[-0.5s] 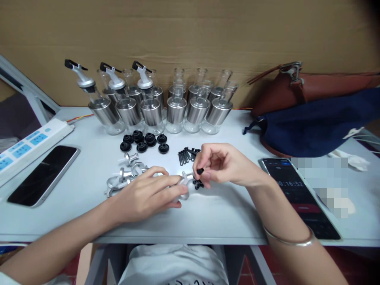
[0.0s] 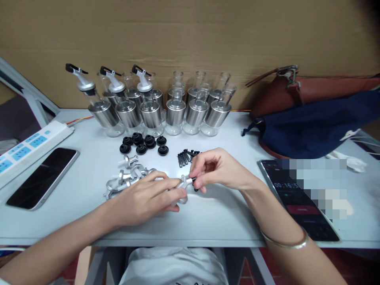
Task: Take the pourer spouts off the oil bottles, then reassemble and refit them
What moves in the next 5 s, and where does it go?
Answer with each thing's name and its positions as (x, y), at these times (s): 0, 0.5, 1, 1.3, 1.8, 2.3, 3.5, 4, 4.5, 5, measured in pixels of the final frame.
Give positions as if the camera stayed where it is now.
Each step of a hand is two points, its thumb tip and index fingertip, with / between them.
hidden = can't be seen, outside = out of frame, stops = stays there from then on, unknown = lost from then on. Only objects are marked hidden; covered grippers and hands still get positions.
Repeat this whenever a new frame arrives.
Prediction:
silver pourer spout body: (185, 185) (191, 200) (189, 196) (189, 175) (189, 174) (182, 162) (179, 167) (179, 173) (179, 176) (176, 167)
small black spout tip cap: (194, 180) (203, 198) (202, 193) hidden hidden hidden hidden hidden hidden hidden
black ribbed stopper: hidden hidden hidden hidden (135, 145) (160, 157) (168, 166) (170, 174) (170, 175) (174, 174)
left hand: (177, 204)/(184, 196) (180, 212)/(188, 208) (177, 216)/(191, 198) (142, 142)/(146, 128) (141, 140)/(142, 143) (154, 153)/(153, 155) (163, 165)/(159, 167) (169, 174)/(164, 176) (170, 174)/(163, 176) (167, 174)/(165, 167)
right hand: (192, 189)/(193, 178) (209, 224)/(184, 197) (205, 211)/(191, 192) (202, 175)/(196, 169) (201, 175)/(194, 167) (189, 171)/(194, 163) (180, 173)/(180, 168) (178, 176)/(182, 179) (176, 177)/(180, 178) (179, 167)/(171, 163)

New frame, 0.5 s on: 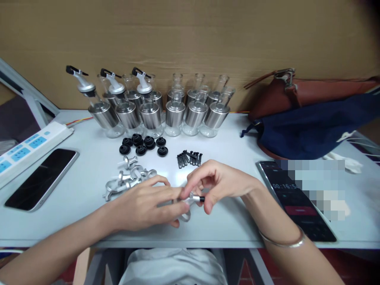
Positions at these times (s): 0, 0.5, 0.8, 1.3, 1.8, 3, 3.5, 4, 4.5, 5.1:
silver pourer spout body: (190, 201) (189, 197) (188, 176) (188, 175) (182, 164) (178, 169) (178, 175) (178, 177) (176, 168) (176, 174)
black ribbed stopper: hidden hidden hidden (134, 146) (160, 158) (167, 168) (170, 175) (169, 176) (173, 175) (174, 181)
left hand: (179, 214)/(187, 209) (176, 217)/(190, 199) (141, 144)/(145, 129) (141, 142)/(141, 144) (153, 154)/(152, 156) (163, 166)/(159, 168) (168, 175)/(163, 177) (170, 175)/(162, 178) (167, 175)/(165, 169) (172, 188)/(166, 174)
right hand: (208, 225)/(183, 198) (203, 213)/(190, 193) (201, 176)/(195, 170) (200, 176)/(193, 168) (188, 172)/(194, 164) (179, 175)/(179, 170) (178, 177)/(181, 180) (176, 178)/(179, 179) (178, 168)/(170, 164) (178, 187)/(167, 174)

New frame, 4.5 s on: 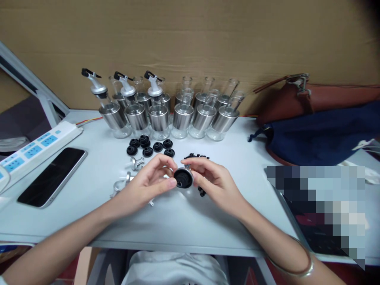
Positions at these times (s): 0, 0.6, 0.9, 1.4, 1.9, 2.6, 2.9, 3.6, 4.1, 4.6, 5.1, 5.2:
silver pourer spout body: (184, 172) (184, 177) (184, 177) (183, 180) (180, 183) (180, 190) (180, 191) (179, 180) (181, 176) (181, 175) (183, 181) (184, 180)
black ribbed stopper: (183, 179) (184, 185) (184, 185) (182, 188) (179, 191) (180, 197) (180, 198) (180, 188) (181, 187) (180, 185) (182, 190) (182, 189)
left hand: (177, 179)/(174, 172) (182, 192)/(176, 178) (183, 192)/(177, 178) (180, 191)/(176, 179) (173, 199)/(176, 185) (173, 207)/(170, 192) (173, 207)/(166, 195) (172, 194)/(171, 184) (177, 187)/(185, 176) (177, 188)/(186, 178) (180, 192)/(188, 184) (180, 191)/(189, 181)
right hand: (188, 172)/(179, 168) (188, 191)/(176, 177) (188, 193)/(176, 177) (190, 194)/(178, 182) (185, 201)/(176, 185) (191, 210)/(184, 198) (191, 210)/(183, 200) (179, 200)/(178, 182) (186, 190)/(185, 185) (213, 154)/(210, 154) (205, 161)/(204, 164) (206, 161)/(204, 165)

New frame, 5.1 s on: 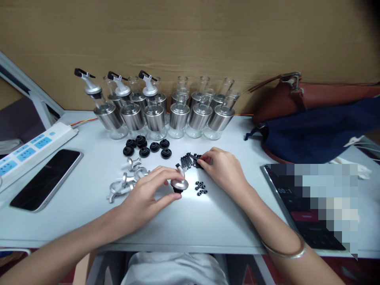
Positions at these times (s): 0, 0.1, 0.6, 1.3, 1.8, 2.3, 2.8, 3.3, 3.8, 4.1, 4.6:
silver pourer spout body: (179, 180) (180, 180) (182, 176) (180, 175) (179, 176) (177, 174) (180, 176) (179, 177) (184, 174) (202, 150) (247, 138)
black ribbed stopper: (178, 190) (178, 189) (178, 186) (176, 186) (177, 187) (177, 185) (178, 187) (179, 185) (183, 181) (202, 157) (241, 147)
black spout lever: (198, 161) (198, 160) (190, 161) (183, 162) (179, 164) (175, 159) (179, 162) (177, 166) (192, 150) (201, 139) (261, 119)
left hand: (176, 192)/(184, 183) (176, 191)/(185, 180) (175, 187)/(186, 180) (173, 188)/(183, 178) (174, 189)/(179, 177) (177, 189)/(179, 175) (175, 188)/(181, 175) (177, 191)/(178, 176) (176, 173)/(178, 173) (182, 126)/(177, 100) (181, 107)/(183, 94)
right hand: (202, 160)/(201, 163) (202, 161)/(200, 164) (196, 164)/(199, 169) (187, 178)/(191, 170) (181, 186)/(184, 175) (183, 181)/(184, 186) (181, 186)/(188, 183) (181, 195)/(179, 174) (184, 187)/(178, 174) (204, 163)/(202, 148) (236, 153)/(247, 139)

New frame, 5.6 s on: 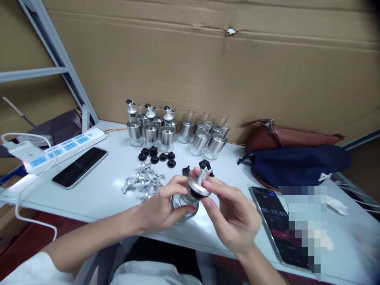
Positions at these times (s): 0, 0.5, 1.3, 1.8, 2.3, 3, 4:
silver pourer spout body: (199, 182) (196, 190) (198, 173) (195, 120) (192, 120) stops
black spout lever: (205, 165) (199, 177) (198, 159) (195, 113) (193, 113) stops
glass oil bottle with steel sleeve: (185, 206) (184, 207) (186, 200) (187, 142) (186, 141) stops
silver pourer spout body: hidden hidden hidden hidden hidden (158, 180) (178, 172)
left hand: (191, 210)/(192, 193) (191, 212)/(199, 184) (194, 186)/(192, 173) (195, 130)/(189, 116) (193, 132)/(188, 115) (153, 153)/(156, 146) (170, 176)/(175, 172)
right hand: (201, 199)/(205, 183) (199, 205)/(195, 192) (207, 206)/(208, 182) (214, 213)/(211, 191) (208, 207)/(204, 189) (165, 185)/(157, 175) (180, 174)/(179, 175)

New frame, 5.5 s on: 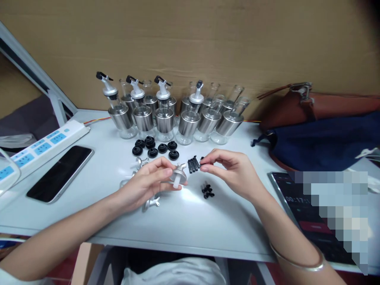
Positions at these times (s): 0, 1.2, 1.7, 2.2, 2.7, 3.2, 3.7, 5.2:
silver pourer spout body: (179, 174) (181, 190) (180, 187) (203, 199) (196, 165) (189, 171) (187, 178) (181, 189)
small black spout tip cap: (202, 160) (196, 184) (199, 185) hidden hidden hidden hidden hidden
black ribbed stopper: (150, 141) (150, 141) (150, 141) (149, 141) (146, 134) (176, 170) (176, 177) (174, 189)
left hand: (177, 172)/(171, 173) (175, 193)/(183, 180) (175, 196)/(171, 178) (145, 142)/(150, 136) (144, 138)/(143, 134) (172, 177)/(173, 166) (177, 185)/(175, 175) (179, 185)/(184, 175)
right hand: (197, 168)/(201, 168) (195, 184)/(197, 183) (201, 185)/(188, 180) (203, 178)/(202, 183) (204, 165)/(202, 155) (195, 173)/(192, 169) (193, 181)/(188, 177) (186, 186)/(176, 185)

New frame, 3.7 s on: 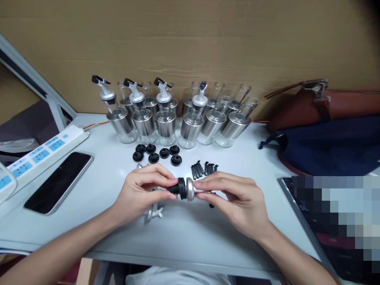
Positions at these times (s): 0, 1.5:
silver pourer spout body: (191, 189) (185, 200)
black ribbed stopper: (179, 188) (178, 201)
left hand: (180, 198)/(178, 188) (183, 198)/(188, 184)
right hand: (198, 193)/(193, 191) (190, 198)/(180, 197)

